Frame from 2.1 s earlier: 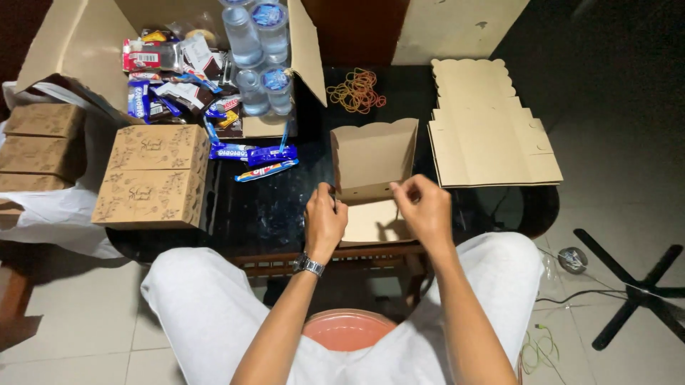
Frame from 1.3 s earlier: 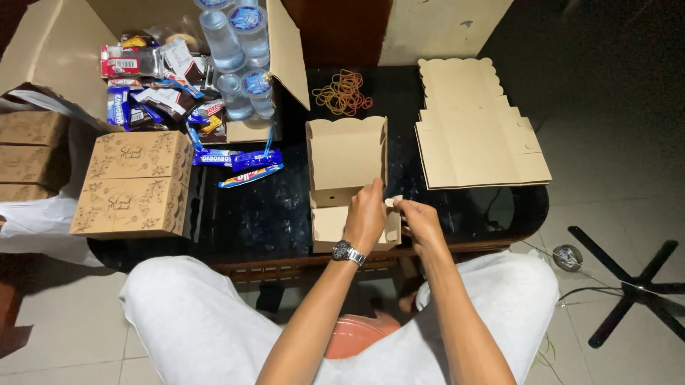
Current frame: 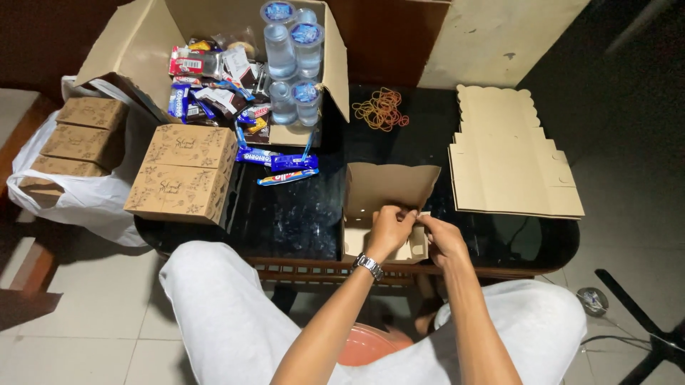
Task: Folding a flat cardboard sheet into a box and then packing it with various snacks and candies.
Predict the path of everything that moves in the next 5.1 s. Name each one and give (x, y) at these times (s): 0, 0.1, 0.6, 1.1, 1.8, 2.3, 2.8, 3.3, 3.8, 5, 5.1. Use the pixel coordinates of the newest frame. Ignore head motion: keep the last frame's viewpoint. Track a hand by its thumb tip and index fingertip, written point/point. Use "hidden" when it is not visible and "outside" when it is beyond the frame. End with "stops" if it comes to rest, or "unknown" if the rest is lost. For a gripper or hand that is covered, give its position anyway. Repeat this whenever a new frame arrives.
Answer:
brown cardboard box with scalloped lid: (385, 212) (387, 218) (384, 213) (382, 209) (380, 195) (369, 198) (372, 204) (371, 208) (373, 214) (394, 221) (395, 218)
left hand: (418, 212)/(413, 219) (418, 220)/(409, 228) (419, 211)/(410, 218) (416, 214)/(403, 219) (402, 215)/(410, 215) (344, 182)/(326, 170) (330, 176)/(334, 152) (324, 182)/(334, 160) (340, 182)/(339, 169) (349, 207)/(357, 176) (351, 209)/(356, 176)
right hand: (412, 218)/(415, 218) (415, 219)/(420, 219) (414, 213)/(419, 216) (419, 215)/(419, 216) (412, 217)/(418, 217) (403, 222)/(409, 218) (412, 183)/(431, 164) (427, 189)/(423, 154) (420, 183)/(419, 174) (360, 201)/(358, 196) (351, 199)/(354, 193)

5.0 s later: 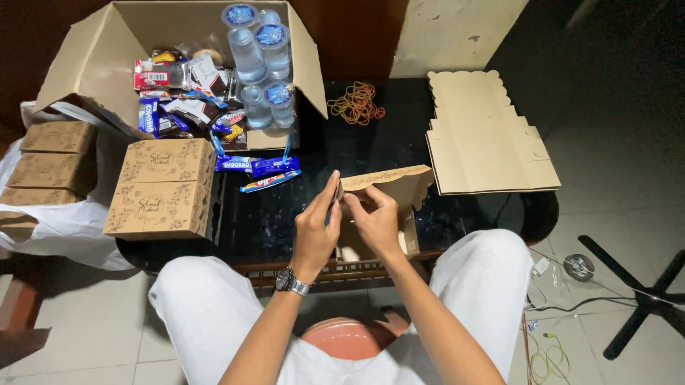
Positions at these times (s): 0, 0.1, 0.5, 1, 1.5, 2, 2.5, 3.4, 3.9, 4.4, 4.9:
brown cardboard box with scalloped lid: (382, 211) (383, 208) (388, 202) (391, 199) (390, 198) (387, 194) (389, 199) (389, 199) (384, 210) (351, 208) (347, 205)
left hand: (337, 202)/(341, 170) (338, 204)/(339, 171) (338, 200)/(343, 182) (344, 196)/(347, 193) (344, 197)/(344, 192) (342, 197)/(343, 191) (345, 197)/(347, 192) (350, 196)/(345, 185) (337, 190)/(336, 188) (305, 183)/(305, 182) (334, 189)/(321, 178)
right hand: (346, 195)/(344, 191) (338, 194)/(339, 187) (347, 188)/(349, 187) (352, 192)/(352, 190) (349, 198)/(349, 189) (349, 199)/(346, 192) (353, 199)/(350, 191) (355, 192)/(355, 189) (345, 201)/(338, 191) (399, 201)/(416, 192) (392, 191)/(396, 182)

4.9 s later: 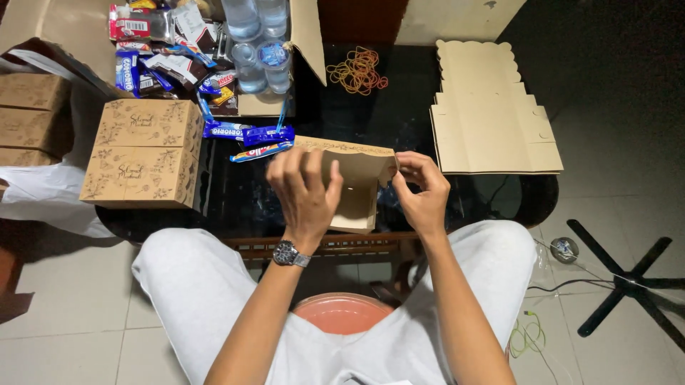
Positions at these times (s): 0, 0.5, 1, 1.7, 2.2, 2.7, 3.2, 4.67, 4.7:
brown cardboard box with scalloped lid: (345, 182) (326, 188) (324, 189) (327, 185) (325, 185) (332, 195) (360, 190) (355, 185) (356, 184)
left hand: (332, 164)/(319, 152) (371, 174)/(370, 175) (375, 181)/(377, 175) (370, 177)/(374, 174) (364, 179)/(372, 168) (298, 185)/(297, 192) (346, 170)/(340, 155) (341, 173)/(341, 173) (340, 172)/(340, 173)
right hand: (394, 169)/(398, 160) (386, 172)/(384, 166) (380, 173)/(380, 171) (380, 177)/(377, 172) (369, 177)/(377, 170) (360, 183)/(362, 173) (386, 171)/(382, 170) (379, 177)/(374, 174) (380, 176)/(375, 174)

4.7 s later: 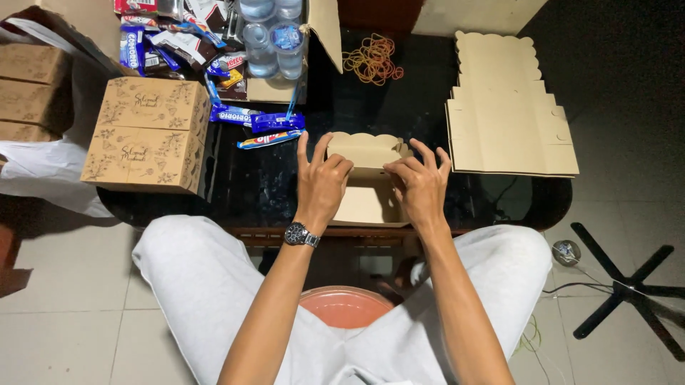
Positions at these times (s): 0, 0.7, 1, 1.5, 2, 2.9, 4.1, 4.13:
brown cardboard box with scalloped lid: (367, 180) (366, 177) (374, 180) (374, 180) (374, 180) (376, 174) (379, 167) (379, 167)
sealed plastic water cup: (289, 51) (289, 51) (289, 51) (290, 43) (351, 123) (397, 194) (397, 185) (397, 185)
left hand: (351, 167)/(351, 168) (351, 166)/(348, 149) (300, 154)/(296, 145) (304, 167)/(302, 153) (360, 223)/(342, 211) (362, 222)/(353, 182) (291, 226)/(291, 226) (298, 223)/(294, 223)
right hand: (391, 172)/(386, 170) (386, 177)/(388, 161) (280, 104)/(283, 89) (280, 48)/(278, 44) (342, 119)/(360, 94) (390, 180)/(406, 160) (240, 82)/(238, 75) (241, 82)/(240, 75)

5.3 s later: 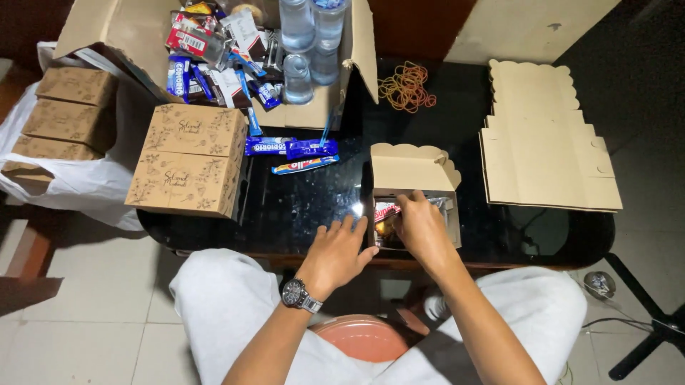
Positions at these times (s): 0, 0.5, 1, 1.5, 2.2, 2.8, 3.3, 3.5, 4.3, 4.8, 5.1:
brown and yellow Superco biscuit packet: (386, 221) (380, 239) stops
red snack packet: (194, 43) (194, 43) (192, 41) (201, 50) (396, 208) (387, 217) (383, 217) (382, 216) (388, 215) stops
blue Goriorio cookie packet: (265, 147) (265, 147) (265, 147) (265, 147) (265, 147) (265, 147) (265, 147) (265, 147) (302, 121) (409, 214) (401, 213)
left hand: (375, 248)/(363, 218) (365, 255)/(356, 243) (340, 244)/(337, 245) (345, 230)/(333, 226) (378, 200)/(377, 190) (376, 228)/(366, 203) (363, 209)/(363, 206) (310, 160)/(313, 146) (303, 125)/(298, 112) (340, 172)/(344, 166) (312, 181)/(320, 167)
right hand: (401, 221)/(399, 212) (366, 192)/(362, 188) (229, 77)/(226, 62) (226, 49)/(239, 62) (414, 230)/(407, 213) (389, 229)/(390, 207) (388, 233)/(389, 213) (382, 233)/(380, 212) (425, 199)/(422, 184) (406, 221)/(413, 222) (397, 229)/(397, 227)

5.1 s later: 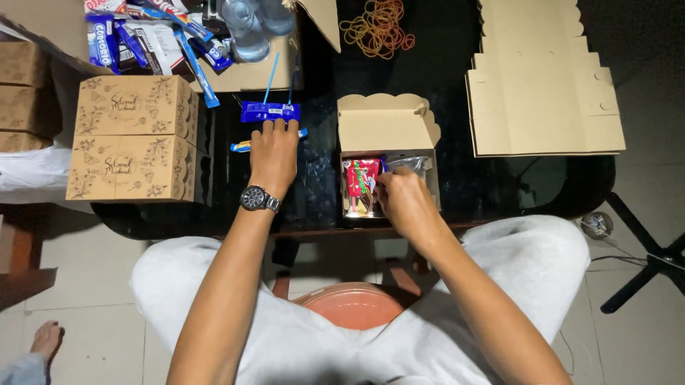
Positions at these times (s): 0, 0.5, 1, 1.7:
long light blue wafer stick packet: (270, 140) (333, 158) (373, 194) (367, 187)
left hand: (285, 148)/(291, 131) (350, 169)/(364, 157) (334, 200)/(359, 169) (336, 130)/(340, 115)
right hand: (381, 192)/(381, 190) (390, 202)/(384, 198) (440, 170)/(435, 161) (429, 139)/(425, 127)

